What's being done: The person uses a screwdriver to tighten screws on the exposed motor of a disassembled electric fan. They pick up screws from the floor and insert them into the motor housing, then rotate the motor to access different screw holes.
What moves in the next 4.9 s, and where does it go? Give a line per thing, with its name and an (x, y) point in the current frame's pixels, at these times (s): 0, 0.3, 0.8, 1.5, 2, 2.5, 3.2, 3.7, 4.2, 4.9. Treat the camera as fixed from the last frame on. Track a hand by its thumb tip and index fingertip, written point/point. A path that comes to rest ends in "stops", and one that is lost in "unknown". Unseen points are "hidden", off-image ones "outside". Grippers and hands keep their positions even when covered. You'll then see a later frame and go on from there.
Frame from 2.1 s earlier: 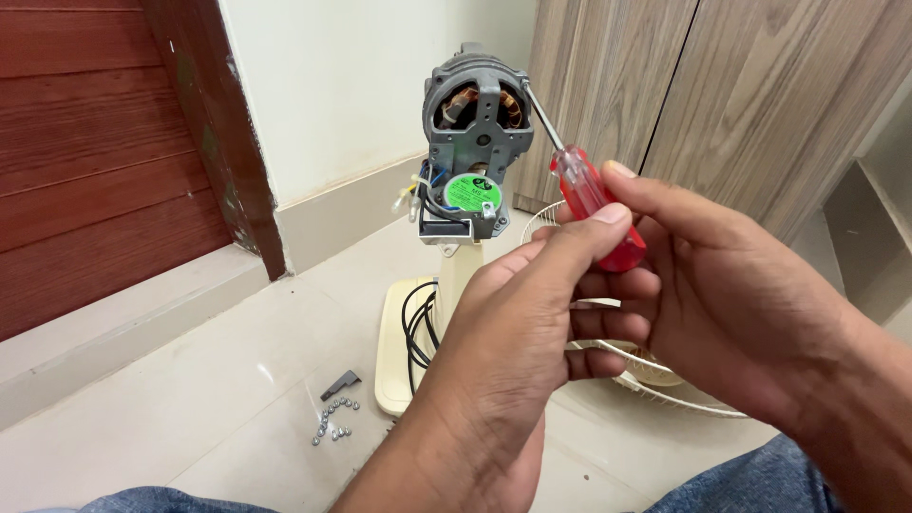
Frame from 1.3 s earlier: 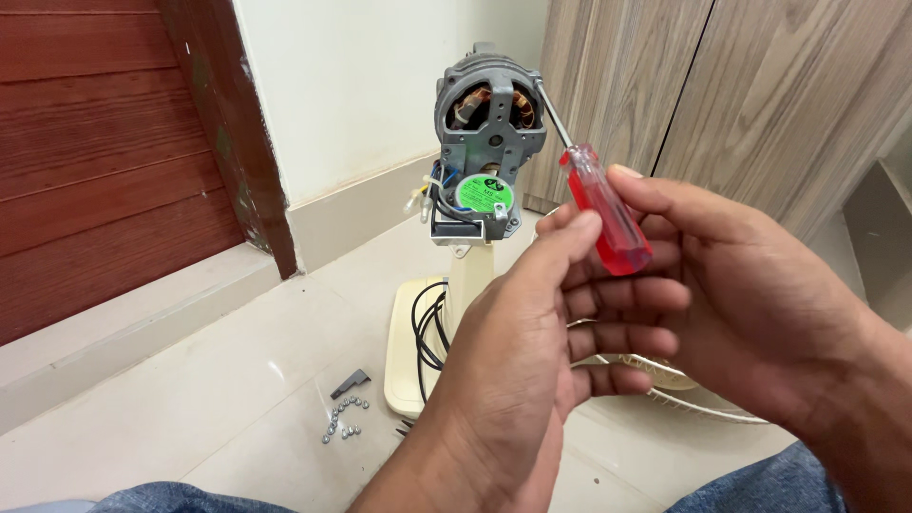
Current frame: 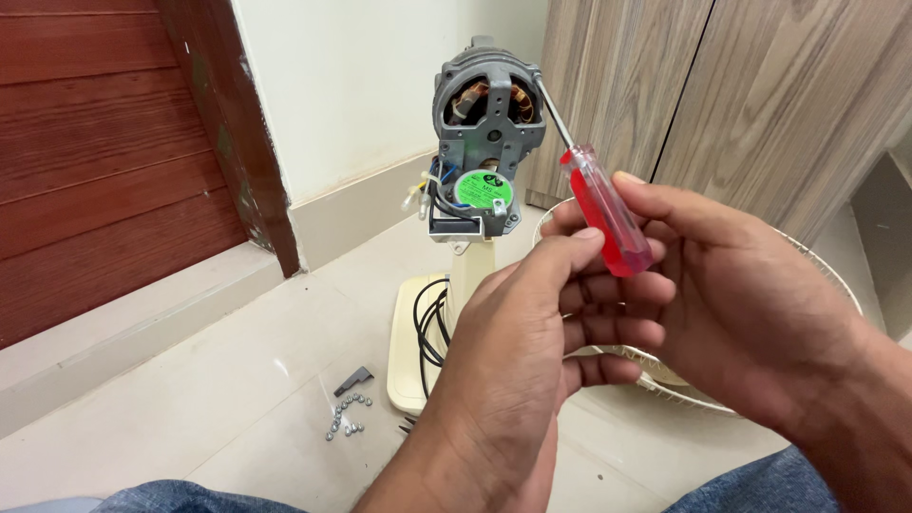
left hand: (583, 223)/(652, 258) (601, 209)/(635, 262) (587, 220)/(633, 274) (593, 227)/(643, 266) (579, 234)/(660, 261) (594, 212)/(640, 260) (608, 204)/(640, 255) (579, 216)/(662, 251) (616, 210)/(626, 266) (611, 202)/(646, 262)
right hand: (647, 186)/(587, 243) (635, 170)/(599, 239) (619, 164)/(561, 227) (620, 167)/(554, 231) (629, 184)/(552, 239) (625, 177)/(583, 235) (613, 153)/(573, 232) (653, 185)/(572, 230) (628, 167)/(565, 239) (634, 177)/(567, 243)

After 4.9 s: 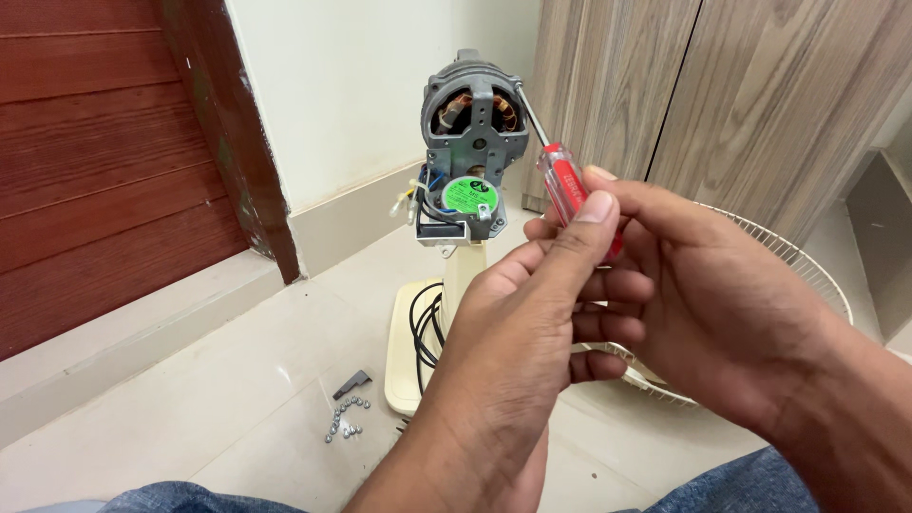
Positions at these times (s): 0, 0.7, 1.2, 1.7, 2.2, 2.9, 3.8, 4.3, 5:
left hand: (591, 202)/(627, 260) (592, 198)/(614, 250) (584, 205)/(620, 248) (543, 207)/(629, 254) (576, 190)/(616, 261) (577, 197)/(616, 257) (558, 202)/(621, 255) (572, 203)/(629, 253) (590, 226)/(594, 277)
right hand: (616, 179)/(554, 244) (611, 169)/(567, 244) (613, 157)/(605, 233) (615, 174)/(559, 232) (609, 154)/(563, 241) (602, 159)/(556, 241) (602, 159)/(556, 243) (593, 156)/(523, 219) (594, 168)/(508, 209)

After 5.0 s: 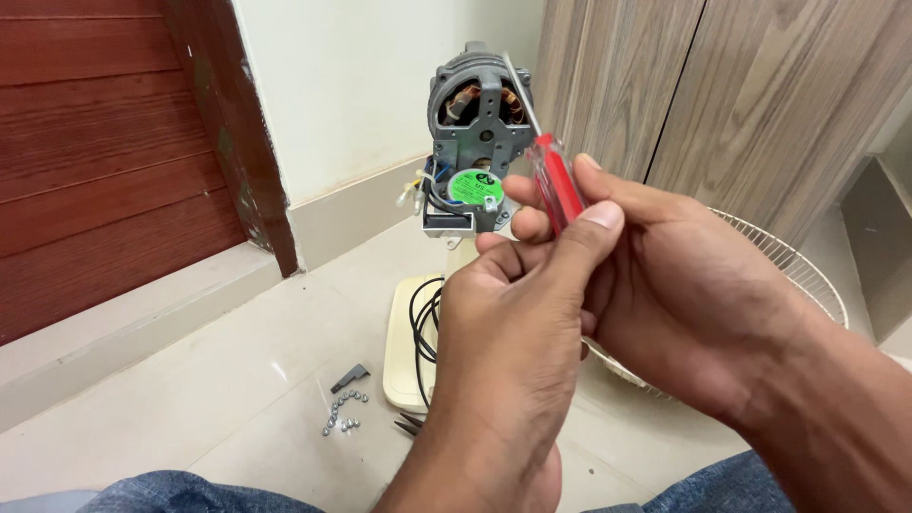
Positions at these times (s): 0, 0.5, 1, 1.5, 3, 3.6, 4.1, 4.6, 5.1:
red-handled screwdriver: (550, 162) (572, 171) (573, 170) (574, 171) (569, 168) stops
left hand: (595, 216)/(597, 266) (596, 209)/(619, 273) (591, 211)/(622, 262) (581, 211)/(633, 257) (554, 212)/(623, 262) (547, 214)/(621, 261) (547, 214)/(639, 249) (555, 206)/(640, 247) (559, 203)/(638, 249)
right hand: (599, 160)/(513, 200) (594, 162)/(515, 195) (598, 157)/(529, 194) (603, 171)/(561, 240) (593, 156)/(548, 236) (612, 172)/(531, 220) (626, 185)/(555, 226) (617, 170)/(537, 220) (614, 163)/(530, 220)

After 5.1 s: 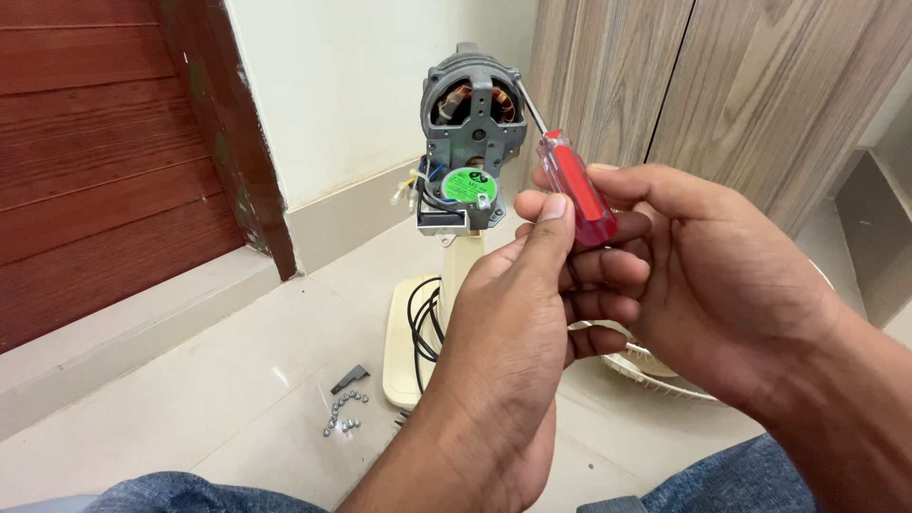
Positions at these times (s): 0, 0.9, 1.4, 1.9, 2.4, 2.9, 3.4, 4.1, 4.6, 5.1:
red-handled screwdriver: (563, 158) (563, 157) (557, 162) (554, 159) (559, 171) (530, 107) (536, 111) (587, 244) (581, 193) (584, 188)
gray fan motor assembly: (470, 143) (470, 143) (470, 143) (470, 143) (470, 143) (470, 143) (470, 143) (470, 143) (478, 153) (474, 161)
left hand: (550, 198)/(629, 243) (591, 172)/(637, 242) (597, 189)/(617, 252) (568, 176)/(630, 240) (531, 124)/(579, 155) (550, 106)/(566, 126) (560, 123)/(591, 139) (525, 86)/(498, 35) (518, 98)/(501, 67) (516, 92)/(510, 83)
right hand: (604, 159)/(523, 216) (603, 148)/(526, 189) (599, 173)/(530, 201) (596, 164)/(527, 214) (629, 128)/(597, 168) (625, 114)/(613, 191) (627, 158)/(608, 198) (568, 158)/(520, 168) (597, 178)/(584, 176) (603, 175)/(590, 165)

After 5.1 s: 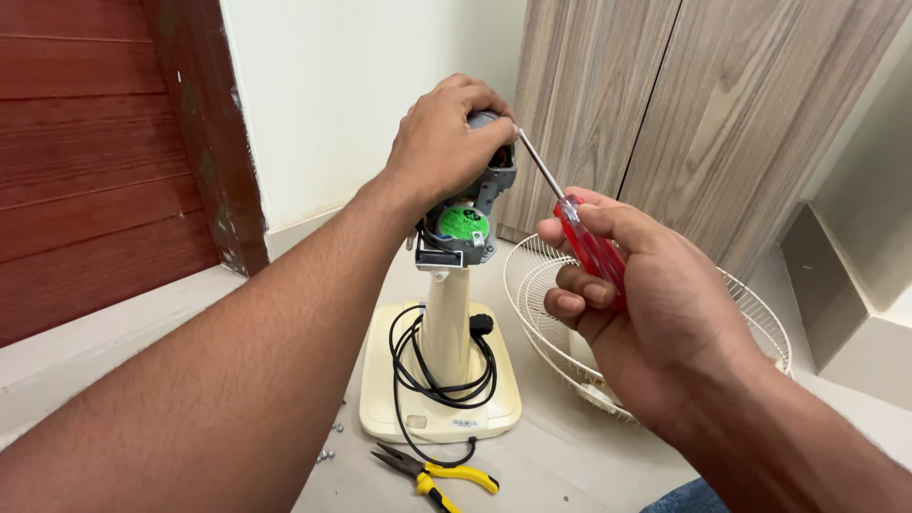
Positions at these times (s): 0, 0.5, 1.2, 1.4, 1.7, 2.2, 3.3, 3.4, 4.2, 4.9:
left hand: (509, 133)/(503, 124) (509, 159)/(503, 120) (511, 159)/(504, 117) (510, 156)/(505, 118) stops
right hand: (591, 213)/(577, 203) (582, 212)/(570, 204) (596, 202)/(563, 207) (596, 210)/(559, 208) (592, 205)/(558, 211) (585, 199)/(550, 196) (598, 215)/(561, 195) (597, 216)/(563, 193) (580, 204)/(561, 183) (594, 204)/(554, 196)

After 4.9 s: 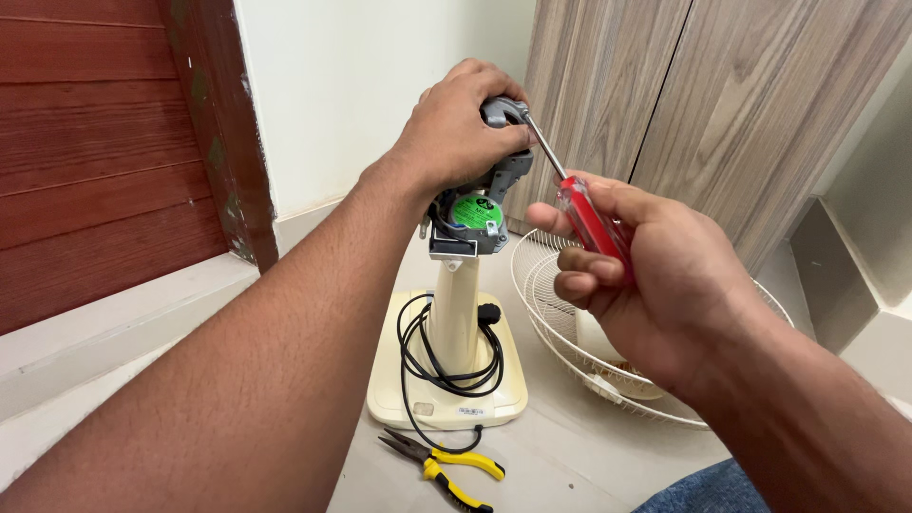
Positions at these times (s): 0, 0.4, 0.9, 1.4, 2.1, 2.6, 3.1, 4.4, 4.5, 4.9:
red-handled screwdriver: (577, 200) (586, 194) (588, 200) (577, 204) (580, 224) (575, 222) (572, 226) (573, 210) (572, 211) (575, 220)
gray fan motor assembly: (479, 182) (482, 184) (483, 186) (483, 192) stops
right hand: (608, 193)/(567, 184) (599, 188)/(551, 180) (596, 169)/(561, 189) (577, 182)/(564, 201) (577, 190)/(586, 221) (565, 189)/(569, 213) (566, 186)/(584, 231) (562, 166)/(585, 201) (562, 165)/(580, 203) (564, 181)/(568, 215)

